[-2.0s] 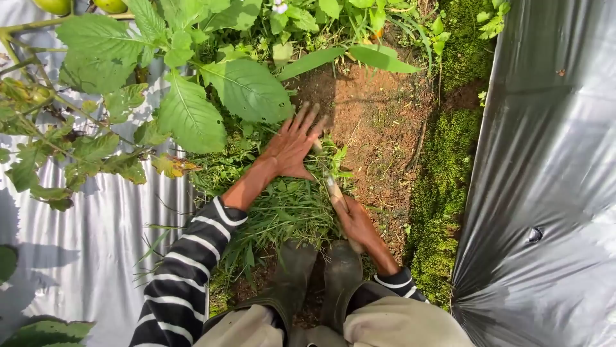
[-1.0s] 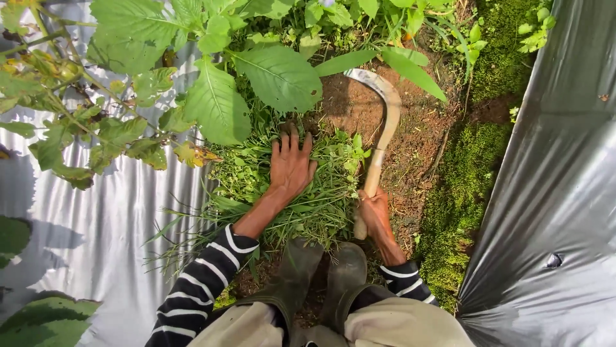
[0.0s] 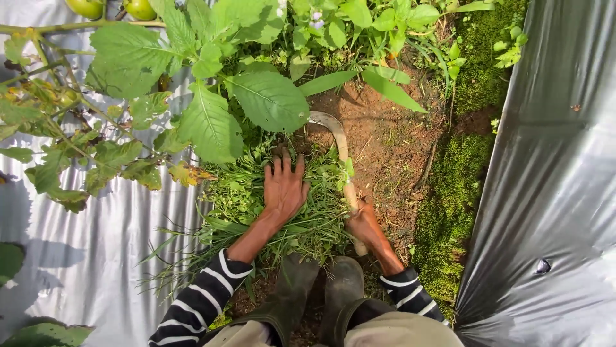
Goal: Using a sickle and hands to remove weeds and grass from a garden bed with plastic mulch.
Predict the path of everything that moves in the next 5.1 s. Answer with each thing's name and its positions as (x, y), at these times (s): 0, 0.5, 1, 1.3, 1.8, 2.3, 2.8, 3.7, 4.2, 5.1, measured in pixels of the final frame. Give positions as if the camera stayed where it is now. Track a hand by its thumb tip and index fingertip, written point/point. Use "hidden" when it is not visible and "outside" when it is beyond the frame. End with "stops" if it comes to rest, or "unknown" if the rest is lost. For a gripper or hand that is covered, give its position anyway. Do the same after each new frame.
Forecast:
sickle with wooden handle: (346, 175) (369, 173) (368, 171) (369, 157) (342, 175) (343, 197) (356, 188) (380, 184) (348, 195) (362, 172)
left hand: (308, 182)/(300, 156) (308, 180)/(300, 157) (307, 180)/(299, 157) (308, 181)/(300, 159) (307, 181)/(298, 159) (307, 184)/(300, 159) (324, 175)/(295, 135) (310, 185)/(307, 157) (313, 192)/(300, 171) (291, 217)/(296, 194)
right hand: (344, 220)/(346, 216) (350, 209)/(354, 210) (353, 208)/(352, 210) (348, 197)/(350, 196) (348, 222)/(350, 205) (347, 235)/(346, 231) (348, 233)/(350, 225) (366, 225)/(369, 222) (350, 231)/(351, 226) (357, 221)/(358, 212)

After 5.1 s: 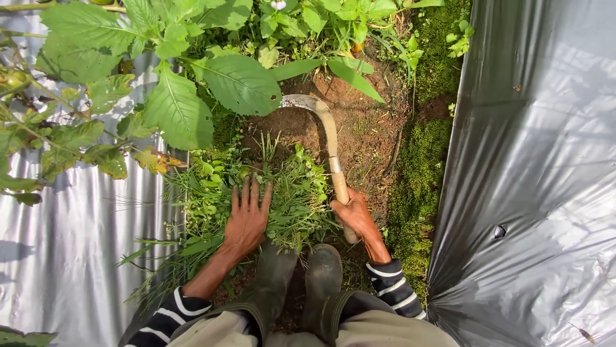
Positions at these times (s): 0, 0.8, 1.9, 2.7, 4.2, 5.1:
sickle with wooden handle: (334, 160) (368, 164) (326, 147) (329, 142) (366, 164) (379, 236)
bundle of cut grass and weeds: (262, 200) (265, 192) (258, 194) (259, 192) (264, 188) (278, 175)
left hand: (266, 209)/(270, 184) (264, 210)/(280, 163) (282, 231)/(267, 160) (256, 146)/(257, 147) (251, 183)/(276, 155) (279, 168)/(292, 159)
right hand: (332, 208)/(332, 200) (347, 202)/(348, 202) (328, 182)/(334, 176) (326, 185)/(327, 182) (348, 202)/(350, 204) (322, 197)/(333, 213)

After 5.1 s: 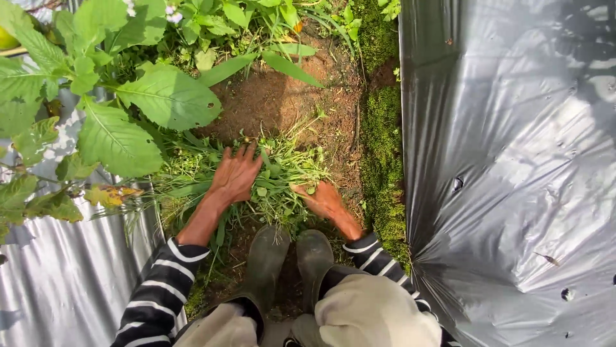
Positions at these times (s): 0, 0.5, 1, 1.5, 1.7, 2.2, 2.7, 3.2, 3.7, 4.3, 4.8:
sickle with wooden handle: (355, 214) (371, 256) hidden hidden hidden hidden outside outside outside outside (426, 270)
bundle of cut grass and weeds: (248, 178) (305, 165) (381, 157) (536, 247) outside outside outside outside stops
left hand: (248, 171)/(258, 159) (295, 159)/(317, 142) (391, 154)/(449, 149) (562, 246)/outside outside outside outside outside outside (403, 313)/(406, 298) (324, 186)/(322, 178)
right hand: (297, 189)/(312, 201) (344, 196)/(351, 222) (439, 222)/(431, 242) (580, 343)/outside outside outside outside outside outside outside (390, 272)/(404, 275)

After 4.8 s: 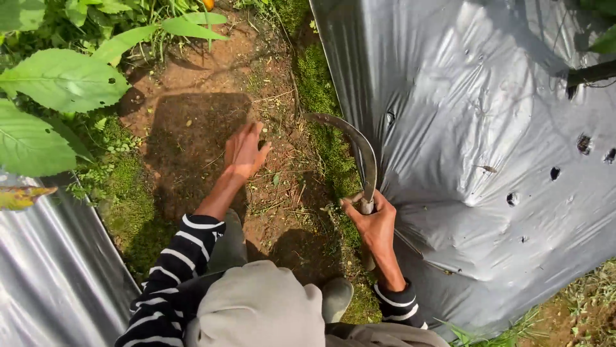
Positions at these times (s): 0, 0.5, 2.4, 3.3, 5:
sickle with wooden handle: (369, 193) (305, 103) (340, 19) (335, 33) (328, 61)
left hand: (267, 145)/(263, 138) (238, 122)/(240, 121) outside outside (269, 29)/(264, 22)
right hand: (337, 204)/(350, 203) (287, 112)/(298, 117) (315, 38)/(331, 60) (313, 49)/(326, 68) (307, 77)/(314, 92)

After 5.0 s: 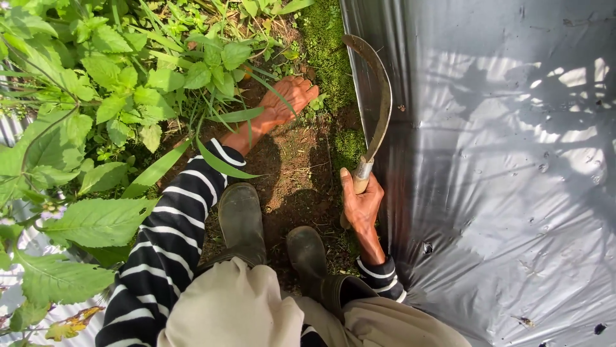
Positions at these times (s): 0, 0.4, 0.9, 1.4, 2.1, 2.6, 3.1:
sickle with wooden handle: (369, 157) (359, 154) (362, 153) (362, 151) (358, 152) stops
left hand: (310, 88)/(305, 80) (305, 80)/(287, 54) (287, 80)/(296, 81) (266, 85)/(278, 68) (263, 116)/(273, 82) (289, 80)/(284, 79) (319, 128)/(318, 96)
right hand: (344, 173)/(350, 187) (336, 172)/(345, 188) (338, 171)/(348, 187) (336, 170)/(343, 185) (333, 172)/(340, 188) stops

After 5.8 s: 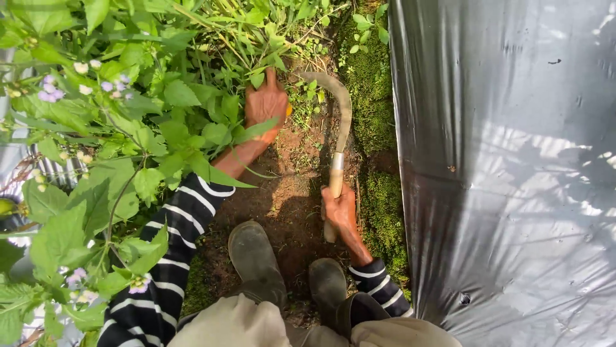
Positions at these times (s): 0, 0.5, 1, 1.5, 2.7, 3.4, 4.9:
sickle with wooden handle: (340, 152) (356, 155) (336, 172) (353, 159) (331, 177) (321, 188) (315, 169)
clump of long grass and leafy weeds: (252, 53) (250, 60) (239, 70) (252, 111) (261, 109) (260, 110) (235, 120)
left hand: (280, 80)/(271, 81) (271, 87)/(271, 92) (256, 107)/(256, 104) (278, 167)/(273, 159) (300, 168)/(301, 153) (312, 165)/(316, 123) (245, 172)/(245, 162)
right hand: (324, 187)/(325, 193) (325, 183)/(325, 188) (319, 200)/(319, 203) (325, 190)/(324, 194) (312, 211)/(315, 215) (309, 223)/(313, 226) (307, 210)/(309, 211)

